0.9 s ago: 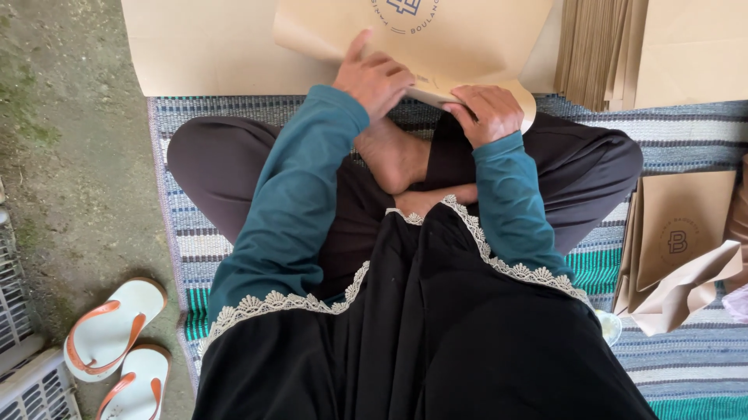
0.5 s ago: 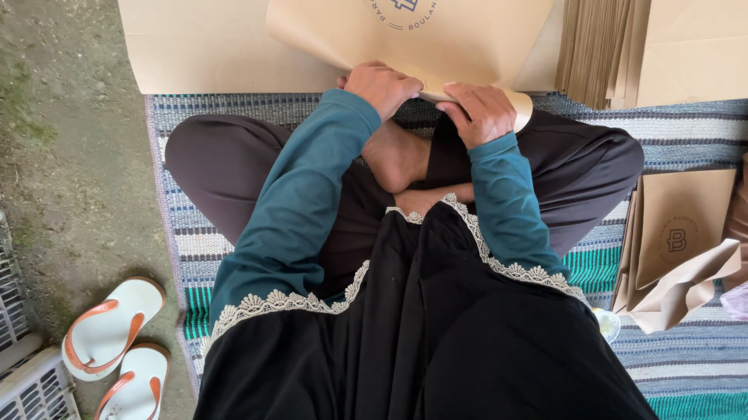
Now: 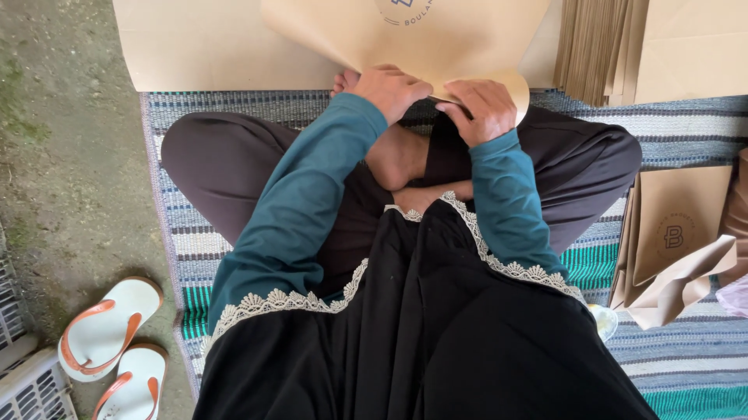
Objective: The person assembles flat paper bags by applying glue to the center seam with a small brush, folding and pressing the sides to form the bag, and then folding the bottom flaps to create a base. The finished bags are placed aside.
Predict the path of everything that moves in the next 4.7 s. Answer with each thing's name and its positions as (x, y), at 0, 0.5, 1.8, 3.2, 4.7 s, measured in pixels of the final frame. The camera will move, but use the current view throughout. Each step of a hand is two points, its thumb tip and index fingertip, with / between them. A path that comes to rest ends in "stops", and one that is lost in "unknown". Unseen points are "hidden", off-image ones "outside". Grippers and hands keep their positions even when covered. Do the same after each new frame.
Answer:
brown paper bag sheet with blue logo: (407, 35) (406, 34) (403, 34) (428, 21) (429, 27)
left hand: (409, 99)/(414, 95) (413, 94)/(426, 94) (442, 93)/(446, 100) (389, 70)/(393, 53) (366, 65)/(358, 56)
right hand: (437, 97)/(449, 86) (446, 97)/(455, 94) (478, 99)/(483, 102) (467, 87)/(476, 69) (401, 79)/(406, 75)

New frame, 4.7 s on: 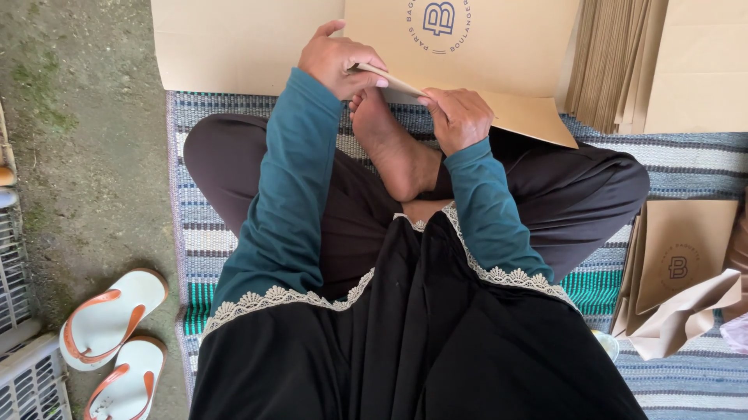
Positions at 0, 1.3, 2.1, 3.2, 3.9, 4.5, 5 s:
brown paper bag sheet with blue logo: (450, 49) (444, 30) (405, 10) (394, 2) (391, 1) outside outside
left hand: (387, 80)/(380, 71) (365, 47)/(372, 50) (333, 53)/(310, 15) (343, 51)/(340, 34) (317, 46)/(313, 19) (409, 100)/(393, 29) (269, 55)/(247, 19)
right hand: (421, 96)/(425, 92) (416, 84)/(422, 88) (381, 106)/(368, 93) (392, 105)/(391, 78) (466, 100)/(472, 78) (459, 92)/(476, 59) (459, 92)/(475, 57)

